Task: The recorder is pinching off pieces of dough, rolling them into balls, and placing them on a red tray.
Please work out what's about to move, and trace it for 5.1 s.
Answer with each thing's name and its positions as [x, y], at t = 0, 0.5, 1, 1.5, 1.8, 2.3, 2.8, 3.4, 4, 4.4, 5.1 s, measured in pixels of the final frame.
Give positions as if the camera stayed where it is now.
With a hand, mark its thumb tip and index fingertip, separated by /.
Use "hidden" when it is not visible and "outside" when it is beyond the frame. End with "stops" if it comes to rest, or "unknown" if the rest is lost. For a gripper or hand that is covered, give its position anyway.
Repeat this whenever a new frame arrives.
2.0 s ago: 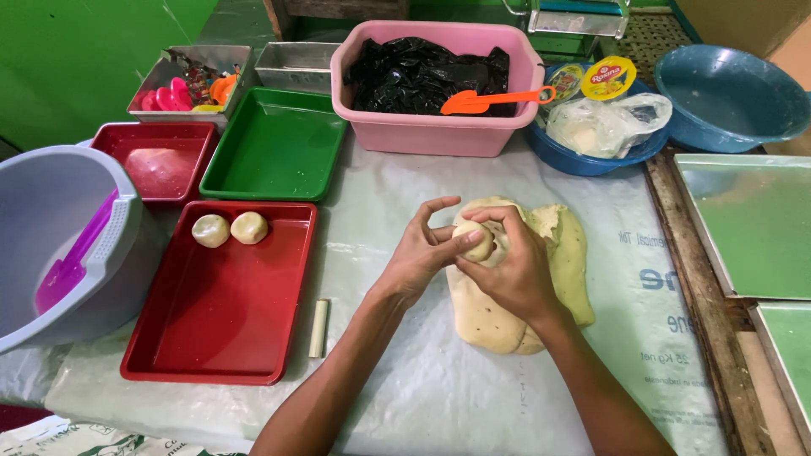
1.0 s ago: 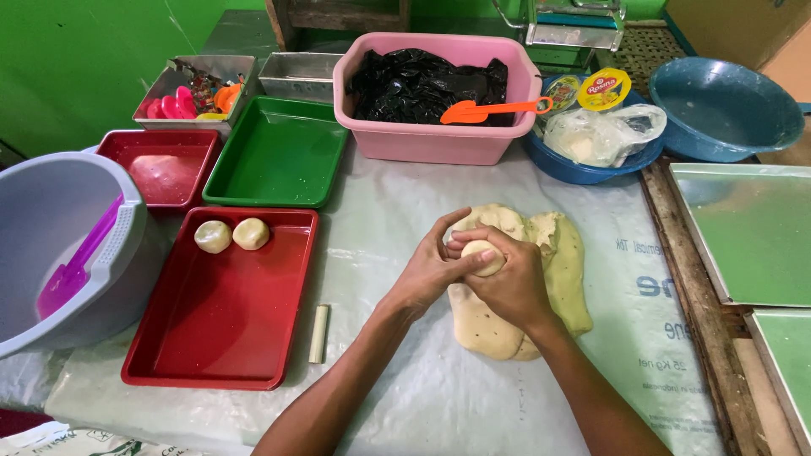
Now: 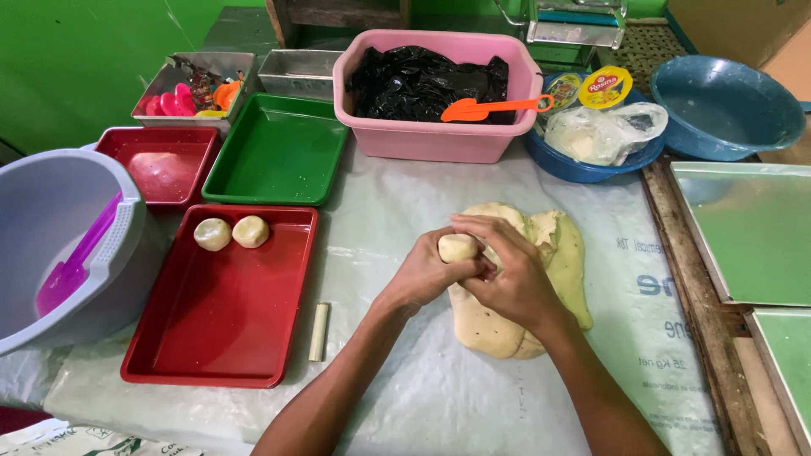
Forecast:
small dough ball: [457, 250] [454, 251] [453, 251] [454, 251] [453, 251] [454, 242] [470, 247] [481, 259] [461, 247] [458, 252] [456, 253]
left hand: [492, 266]/[485, 251] [494, 268]/[483, 254] [482, 270]/[476, 258] [485, 268]/[479, 253] [487, 268]/[478, 249] [459, 222]/[469, 204] [476, 243]/[460, 203] [478, 251]/[463, 212] [499, 267]/[492, 244] [500, 272]/[487, 259] [488, 275]/[483, 260]
right hand: [470, 257]/[452, 227] [462, 257]/[447, 229] [452, 264]/[437, 235] [449, 263]/[436, 241] [444, 265]/[434, 239] [444, 264]/[456, 214] [445, 263]/[459, 212] [454, 261]/[463, 244] [463, 252]/[464, 228] [463, 264]/[453, 233] [457, 263]/[445, 238]

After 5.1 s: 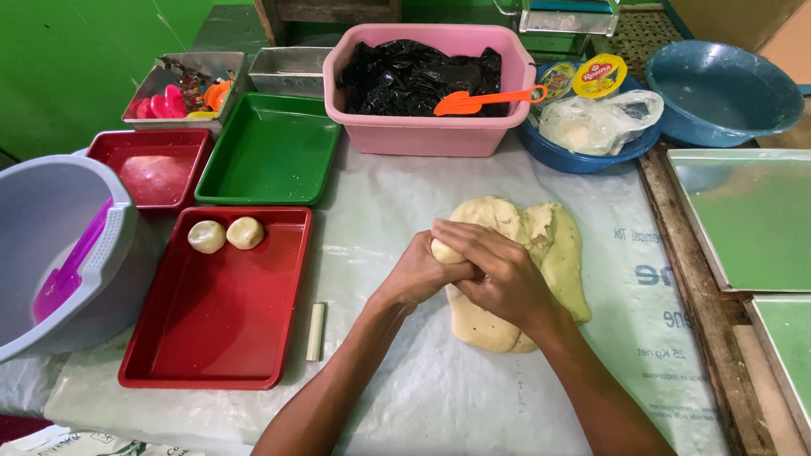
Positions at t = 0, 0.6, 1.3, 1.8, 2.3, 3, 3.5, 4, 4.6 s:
small dough ball: [449, 250] [448, 250] [450, 249] [450, 249] [449, 245] [438, 233] [461, 236] [470, 254] [477, 252]
left hand: [481, 270]/[476, 256] [481, 270]/[475, 255] [484, 267]/[475, 247] [480, 269]/[473, 252] [490, 264]/[476, 241] [476, 243]/[460, 218] [460, 221]/[454, 207] [478, 241]/[451, 194] [477, 240]/[457, 205]
right hand: [449, 259]/[435, 235] [453, 258]/[435, 235] [452, 261]/[438, 225] [450, 258]/[433, 231] [467, 254]/[442, 221] [443, 266]/[454, 205] [444, 255]/[458, 220] [442, 267]/[441, 218] [445, 258]/[452, 224]

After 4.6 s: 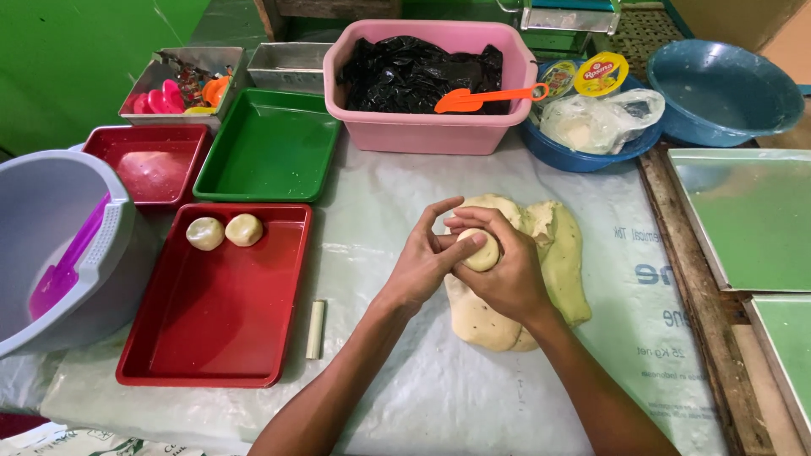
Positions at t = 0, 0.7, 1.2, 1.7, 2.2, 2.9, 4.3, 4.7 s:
small dough ball: [478, 250] [458, 240] [448, 234] [445, 241] [445, 243] [446, 245] [465, 233] [455, 232]
left hand: [477, 238]/[457, 202] [448, 211]/[457, 202] [492, 258]/[484, 214] [485, 254]/[472, 240] [481, 258]/[469, 245] [484, 259]/[472, 244] [464, 213]/[473, 233] [453, 216]/[469, 218]
right hand: [445, 256]/[453, 221] [453, 267]/[451, 214] [456, 250]/[445, 213] [454, 251]/[438, 217] [444, 254]/[432, 217] [441, 261]/[425, 239] [451, 240]/[451, 208] [448, 262]/[454, 206]

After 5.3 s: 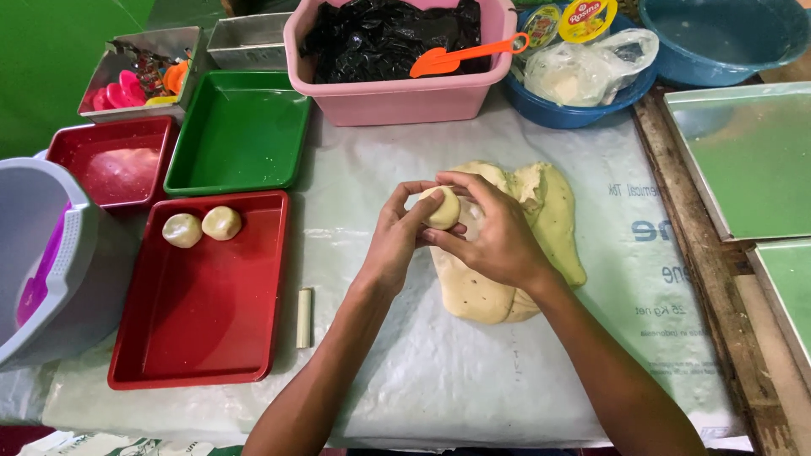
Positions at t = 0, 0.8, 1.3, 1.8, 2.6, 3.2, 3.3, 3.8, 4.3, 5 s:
small dough ball: [440, 208] [433, 212] [428, 214] [431, 218] [439, 205] [436, 218] [439, 224] [456, 220] [460, 218] [451, 226]
left hand: [440, 192]/[438, 185] [470, 223]/[458, 217] [473, 221]/[462, 216] [470, 229]/[460, 223] [435, 185]/[445, 184] [454, 193]/[457, 223] [457, 201]/[458, 228] [460, 215]/[437, 182] [461, 209]/[432, 175] [454, 210]/[434, 176]
right hand: [429, 238]/[436, 181] [440, 223]/[423, 191] [431, 225]/[413, 197] [428, 229]/[412, 200] [432, 226]/[420, 181] [418, 243]/[424, 195] [417, 255]/[416, 197] [428, 229]/[443, 205] [428, 234]/[430, 208] [421, 240]/[423, 215]

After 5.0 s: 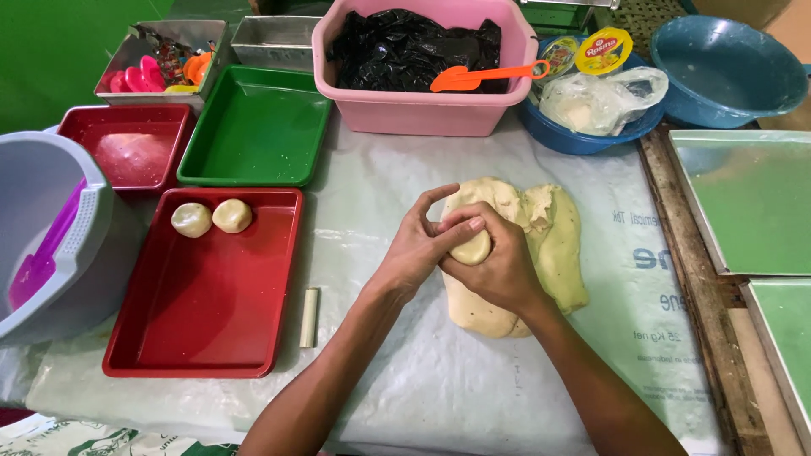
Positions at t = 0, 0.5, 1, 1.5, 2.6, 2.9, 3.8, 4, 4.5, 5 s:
small dough ball: [469, 242] [455, 223] [449, 231] [447, 234] [447, 229] [455, 227] [200, 221] [220, 221] [227, 227] [231, 227]
left hand: [474, 226]/[453, 190] [459, 205]/[454, 188] [491, 249]/[481, 237] [485, 251]/[477, 241] [468, 223]/[455, 195] [476, 225]/[439, 187] [448, 223]/[447, 212] [446, 222]/[449, 215] [456, 230]/[453, 217] [464, 238]/[455, 221]
right hand: [439, 253]/[444, 228] [442, 250]/[452, 199] [444, 251]/[443, 212] [445, 243]/[434, 217] [445, 259]/[438, 202] [456, 249]/[449, 212] [241, 229]/[231, 207] [263, 223]/[251, 210] [268, 226]/[253, 217] [257, 233]/[257, 211]

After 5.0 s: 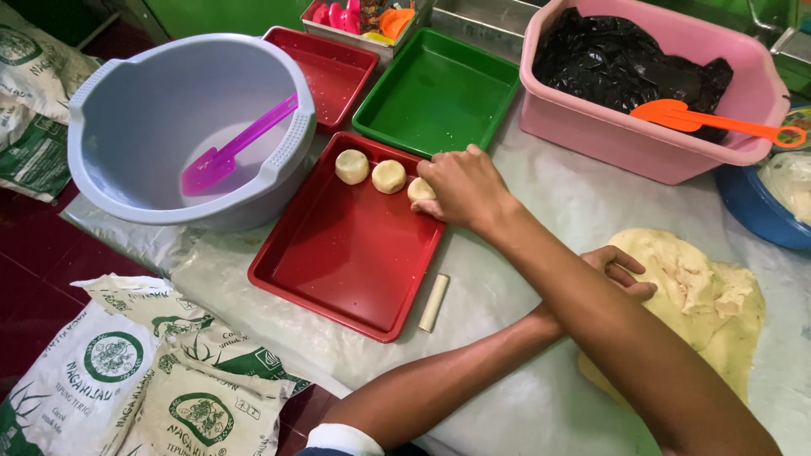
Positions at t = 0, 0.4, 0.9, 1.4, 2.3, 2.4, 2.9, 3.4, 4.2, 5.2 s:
small dough ball: [423, 193] [426, 187] [428, 187] [432, 189] [565, 220] stops
left hand: [648, 295]/[637, 271] [648, 296]/[639, 273] [644, 296]/[642, 276] [648, 301]/[644, 279] [714, 314]/[730, 298] [720, 311]/[739, 296] [764, 291]/[779, 278] [770, 330]/outside [786, 357]/outside [785, 340]/[783, 227]
right hand: [424, 201]/[431, 181] [427, 194]/[434, 181] [437, 192]/[445, 191] [437, 203]/[437, 195] outside [789, 331]/outside [746, 307]/[783, 299] [769, 310]/[796, 281] [803, 325]/[790, 297] [777, 276]/[795, 280]

